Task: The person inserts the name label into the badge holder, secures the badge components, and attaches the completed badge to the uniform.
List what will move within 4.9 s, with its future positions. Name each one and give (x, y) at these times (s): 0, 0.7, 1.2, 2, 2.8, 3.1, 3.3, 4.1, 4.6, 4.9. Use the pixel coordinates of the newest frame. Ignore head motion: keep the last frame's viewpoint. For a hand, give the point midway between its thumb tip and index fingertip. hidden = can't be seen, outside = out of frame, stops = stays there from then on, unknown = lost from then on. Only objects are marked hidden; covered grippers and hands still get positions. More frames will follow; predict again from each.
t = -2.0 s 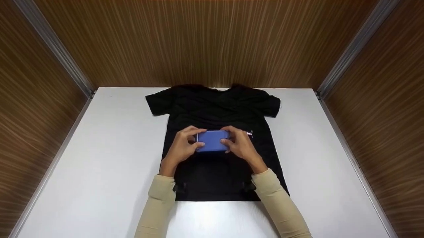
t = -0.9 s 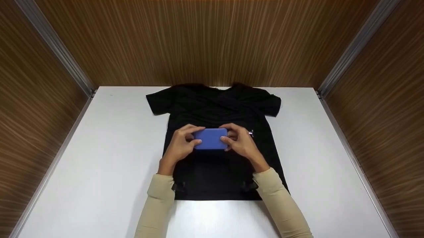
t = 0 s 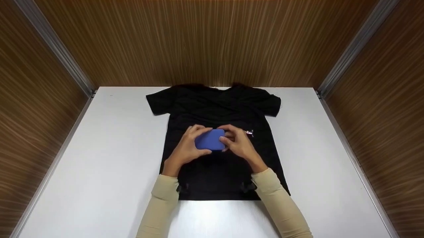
metal badge clip with clear strap: (248, 132) (248, 132) (248, 132) (243, 132) (244, 132) (243, 131) (243, 132) (239, 134) (238, 137) (237, 137)
right hand: (222, 133) (224, 131) (249, 125) (248, 128) (248, 130) (248, 130) (247, 130) (243, 132) (243, 136) (242, 136)

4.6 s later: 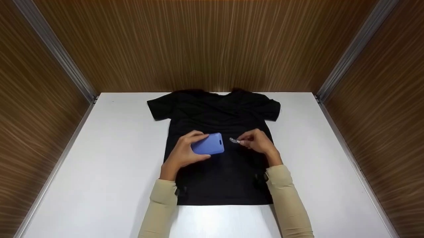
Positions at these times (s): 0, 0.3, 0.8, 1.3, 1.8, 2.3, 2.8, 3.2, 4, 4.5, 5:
blue badge holder with name label: (207, 144) (208, 144) (207, 143) (207, 143) (207, 143) (208, 143) (209, 143) (209, 146) (213, 150) (212, 152) (213, 153)
metal badge clip with clear strap: (238, 141) (237, 142) (236, 141) (234, 141) (228, 143) (228, 142) (226, 141) (223, 141) (220, 144) (218, 145) (218, 147)
right hand: (243, 141) (243, 141) (241, 140) (239, 140) (233, 141) (232, 141) (233, 140) (230, 140) (227, 142) (225, 144) (225, 145)

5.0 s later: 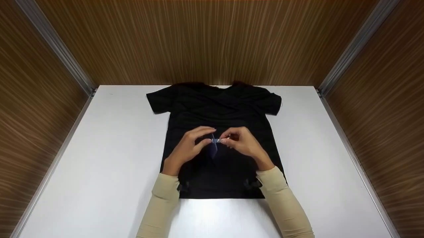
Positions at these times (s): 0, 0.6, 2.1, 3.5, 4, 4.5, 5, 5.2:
left hand: (218, 134) (219, 138) (218, 145) (216, 145) stops
right hand: (225, 139) (222, 140) (219, 140) stops

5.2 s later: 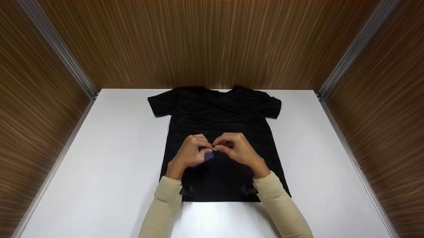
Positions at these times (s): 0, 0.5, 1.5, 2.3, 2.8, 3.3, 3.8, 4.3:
blue badge holder with name label: (207, 154) (209, 153) (210, 154) (214, 155) (213, 158) (216, 158) stops
metal badge clip with clear strap: (215, 148) (217, 147) (216, 143) stops
left hand: (215, 148) (217, 146) (220, 141) (222, 144) (224, 144) (224, 139) stops
right hand: (217, 145) (220, 141) (222, 142) (226, 137) stops

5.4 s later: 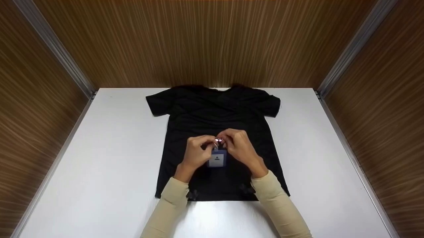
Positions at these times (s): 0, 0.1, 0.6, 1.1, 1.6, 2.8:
blue badge holder with name label: (217, 159) (217, 159) (217, 158) (217, 159) (217, 158) (222, 149)
metal badge clip with clear strap: (219, 141) (219, 141) (217, 141) (217, 141) (217, 141) (223, 128)
left hand: (219, 141) (219, 141) (218, 141) (219, 141) (220, 140) (225, 121)
right hand: (224, 136) (224, 137) (222, 139) (222, 138) (223, 136) (230, 124)

